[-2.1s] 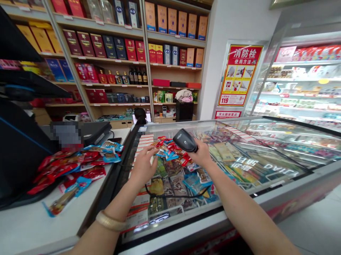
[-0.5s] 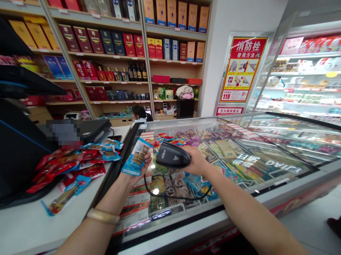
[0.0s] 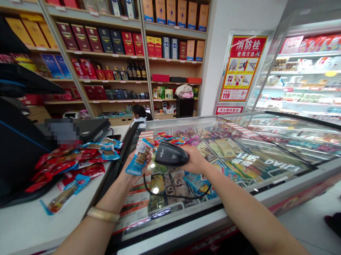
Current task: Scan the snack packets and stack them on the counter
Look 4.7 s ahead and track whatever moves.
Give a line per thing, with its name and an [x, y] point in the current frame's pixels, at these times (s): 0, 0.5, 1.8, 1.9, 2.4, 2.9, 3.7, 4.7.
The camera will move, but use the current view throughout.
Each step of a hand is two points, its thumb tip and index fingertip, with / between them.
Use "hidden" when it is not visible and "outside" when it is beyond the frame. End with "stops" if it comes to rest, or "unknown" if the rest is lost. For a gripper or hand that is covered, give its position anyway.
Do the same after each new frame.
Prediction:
black barcode scanner: [171, 155] [172, 154] [183, 131] [184, 132] [181, 138] [180, 137] [173, 145] [178, 144]
blue snack packet: hidden hidden [162, 151] [162, 151] [164, 150] [151, 149] [149, 144] [123, 134]
left hand: [144, 148]/[148, 142] [145, 151]/[144, 147] [92, 138]/[87, 136] [113, 139]/[111, 136] [166, 155]/[163, 144] [155, 154]/[152, 140] [147, 143]/[152, 138] [126, 138]/[121, 129]
right hand: [176, 164]/[174, 159] [175, 164]/[173, 158] [187, 140]/[186, 136] [187, 141]/[187, 136] [185, 146]/[183, 139] [184, 145]/[183, 138] [176, 154]/[175, 146] [180, 152]/[178, 144]

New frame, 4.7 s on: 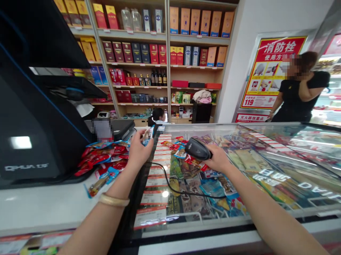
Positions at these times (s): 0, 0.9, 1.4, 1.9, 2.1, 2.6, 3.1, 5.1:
black barcode scanner: [198, 149] [202, 143] [203, 144] [203, 144] [202, 144] [198, 147] stops
blue snack packet: [149, 135] [107, 140] [108, 141] hidden hidden hidden hidden hidden
blue snack packet: hidden [182, 151] [182, 151] [182, 151] [182, 151] [181, 151] [173, 137] [88, 141]
left hand: [151, 139]/[147, 130] [104, 136]/[100, 135] [102, 139]/[106, 139] [111, 135]/[107, 127] [151, 140]/[150, 138] [176, 155]/[172, 160] [168, 141]/[162, 144] [93, 136]/[89, 135]
right hand: [199, 158]/[198, 150] [205, 152]/[205, 147] [205, 152]/[203, 145] [204, 152]/[205, 148] [204, 152]/[204, 148] [201, 155]/[201, 149] stops

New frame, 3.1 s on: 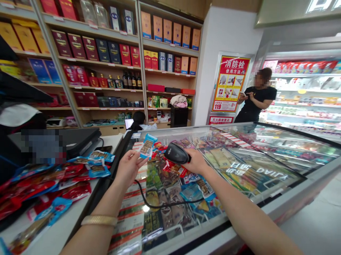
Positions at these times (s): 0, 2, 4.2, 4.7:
black barcode scanner: [177, 154] [176, 155] [170, 164] [165, 169]
blue snack packet: [148, 147] [9, 169] hidden hidden
red snack packet: hidden hidden [147, 157] [143, 165]
left hand: [142, 152]/[136, 156] [23, 160]/[16, 158] [140, 154]/[139, 157] [142, 155]/[139, 159]
right hand: [179, 162]/[178, 156] [179, 163]/[177, 155] [175, 171]/[172, 164] [173, 177]/[169, 169]

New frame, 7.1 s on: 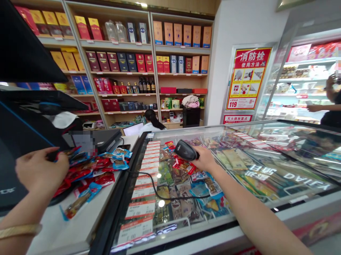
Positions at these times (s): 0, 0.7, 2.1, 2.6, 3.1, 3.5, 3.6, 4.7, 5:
black barcode scanner: [186, 150] [187, 148] [181, 157] [181, 157] [181, 158] [182, 158] [182, 158] [191, 145] [190, 145]
red snack packet: hidden [182, 163] [154, 154] [155, 151] [155, 152] [150, 151] [139, 149] [114, 153] [114, 153]
left hand: [70, 151]/[67, 153] [178, 181]/[188, 175] [149, 151]/[156, 150] [157, 155]/[153, 158] [157, 155]/[154, 157] [153, 153]/[151, 155] [141, 150]/[141, 152] [180, 173]/[183, 170] [192, 189]/[200, 186]
right hand: [189, 158]/[188, 151] [190, 156]/[189, 150] [185, 164]/[183, 157] [185, 166]/[182, 156] [185, 167]/[182, 157] [187, 165]/[183, 158] [187, 165]/[183, 157] [194, 153]/[193, 148] [192, 154]/[192, 148]

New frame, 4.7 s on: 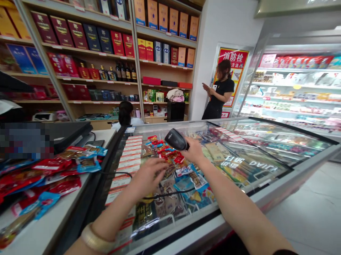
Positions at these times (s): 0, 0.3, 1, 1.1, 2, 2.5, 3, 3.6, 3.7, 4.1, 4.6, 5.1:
black barcode scanner: [176, 140] [175, 141] [179, 138] [177, 139] [165, 154] [157, 165] [158, 162] [165, 154] [165, 154] [168, 150] [175, 140] [174, 140]
clear sausage snack packet: [183, 171] [185, 170] [154, 159] [146, 157] [121, 158] [124, 159] [125, 158] [91, 148] [76, 146] [70, 153] hidden hidden
left hand: [164, 171]/[168, 167] [176, 186]/[185, 182] [150, 155]/[146, 145] [144, 153]/[138, 142] [116, 148]/[135, 142] [120, 148]/[137, 142] [124, 148]/[138, 144] [98, 149]/[81, 143] [90, 148]/[67, 142] [79, 151]/[53, 146] [167, 170]/[172, 165] [177, 188]/[190, 178]
right hand: [179, 149]/[179, 143] [177, 149]/[177, 144] [180, 146]/[181, 143] [179, 148]/[179, 143] [169, 162]/[165, 154] [163, 174]/[160, 166] [164, 171]/[161, 163] [165, 163]/[167, 157] [165, 164]/[165, 156] [169, 159]/[169, 153] [178, 149]/[178, 145] [176, 149]/[176, 144]

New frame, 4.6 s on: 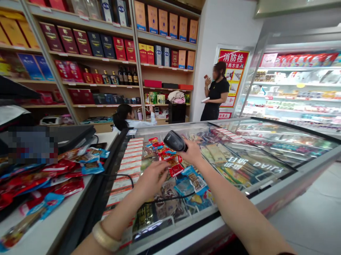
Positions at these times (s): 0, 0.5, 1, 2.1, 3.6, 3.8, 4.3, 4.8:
black barcode scanner: [175, 142] [174, 142] [174, 143] [163, 156] [168, 151] [173, 144] stops
blue snack packet: [196, 180] [196, 180] [180, 182] [139, 151] [65, 153] stops
small red snack packet: [176, 169] [176, 169] [176, 169] [176, 169] [176, 169] [176, 169] [176, 169] [164, 175]
left hand: [166, 172]/[172, 167] [177, 189]/[190, 180] [171, 173]/[174, 172] [143, 160]/[137, 155] [52, 162]/[41, 158] [99, 151]/[96, 145] [172, 177]/[175, 165] [164, 169]/[161, 168]
right hand: [177, 151]/[178, 146] [176, 151]/[176, 145] [177, 152]/[176, 146] [166, 164]/[165, 156] [168, 161]/[170, 154] [174, 153]/[175, 147] [177, 150]/[178, 144] [177, 151]/[177, 146]

